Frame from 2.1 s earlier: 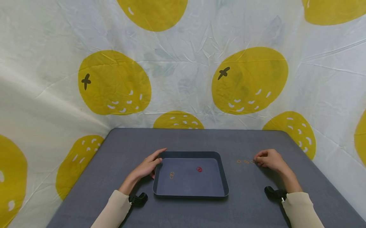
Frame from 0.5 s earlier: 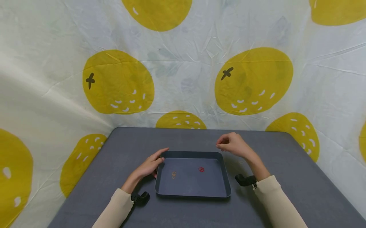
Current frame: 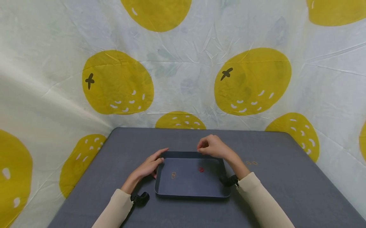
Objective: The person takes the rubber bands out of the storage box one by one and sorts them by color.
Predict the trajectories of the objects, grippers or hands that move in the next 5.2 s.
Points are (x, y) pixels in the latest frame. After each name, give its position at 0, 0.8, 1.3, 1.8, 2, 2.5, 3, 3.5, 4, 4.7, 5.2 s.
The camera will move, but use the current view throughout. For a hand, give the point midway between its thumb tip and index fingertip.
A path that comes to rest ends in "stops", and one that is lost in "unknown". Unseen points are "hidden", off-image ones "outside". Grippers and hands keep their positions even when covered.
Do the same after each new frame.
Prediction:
yellow rubber band: (173, 177) (173, 177) (173, 177) (173, 177) (174, 177) (173, 177) (174, 173) (181, 166) (191, 157) (207, 150) (225, 147)
right hand: (201, 152) (177, 175) (176, 178) (177, 178) (177, 178) (177, 177) (179, 174) (185, 167) (197, 158) (214, 151) (231, 150)

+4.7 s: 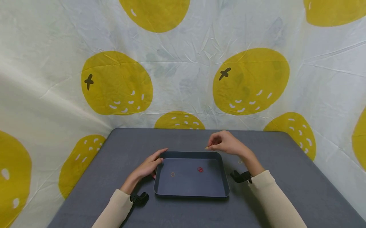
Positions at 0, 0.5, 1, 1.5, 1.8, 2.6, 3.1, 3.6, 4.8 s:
yellow rubber band: (206, 149) (224, 146) (242, 150) (251, 154) (256, 156) (259, 162) stops
right hand: (213, 149) (230, 148) (249, 152) (257, 156) (261, 158) (265, 163) (266, 163) (266, 163) (261, 155)

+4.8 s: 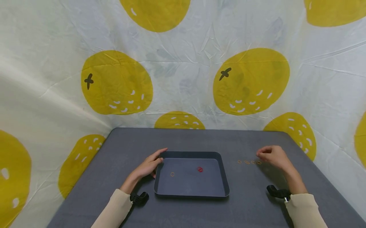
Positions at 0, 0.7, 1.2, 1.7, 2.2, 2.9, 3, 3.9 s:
right hand: (261, 155) (250, 153) (235, 152) (214, 152) (192, 159) (177, 170) (177, 172) (175, 175)

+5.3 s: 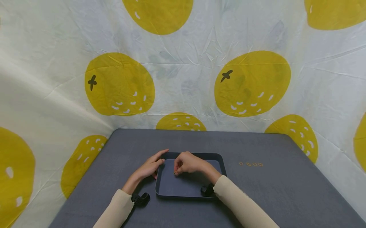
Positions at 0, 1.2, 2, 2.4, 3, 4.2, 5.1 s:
yellow rubber band: (175, 173) (199, 156) (232, 153) (248, 154) (262, 159) (267, 165) (267, 164)
right hand: (178, 175) (203, 158) (236, 154) (253, 156) (267, 160) (273, 166) (274, 165)

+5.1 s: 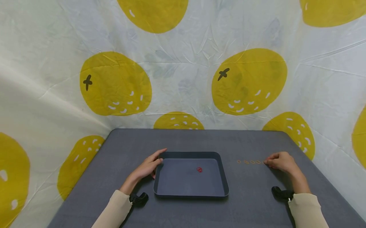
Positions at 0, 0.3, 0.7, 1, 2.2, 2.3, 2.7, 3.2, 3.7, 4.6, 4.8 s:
right hand: (271, 163) (269, 161) (264, 155) (259, 152) (218, 149) (213, 150) (202, 156) (201, 165) (203, 167) stops

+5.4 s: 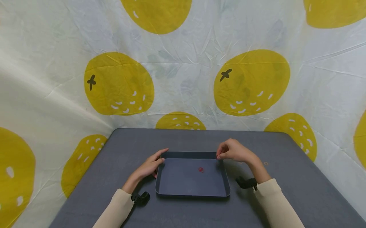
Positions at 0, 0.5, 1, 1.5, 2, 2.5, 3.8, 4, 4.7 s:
red rubber band: (218, 159) (239, 164) (243, 169) stops
right hand: (222, 159) (243, 164) (248, 171) (248, 171) (249, 170) (248, 168) (218, 155) (211, 156) (204, 166)

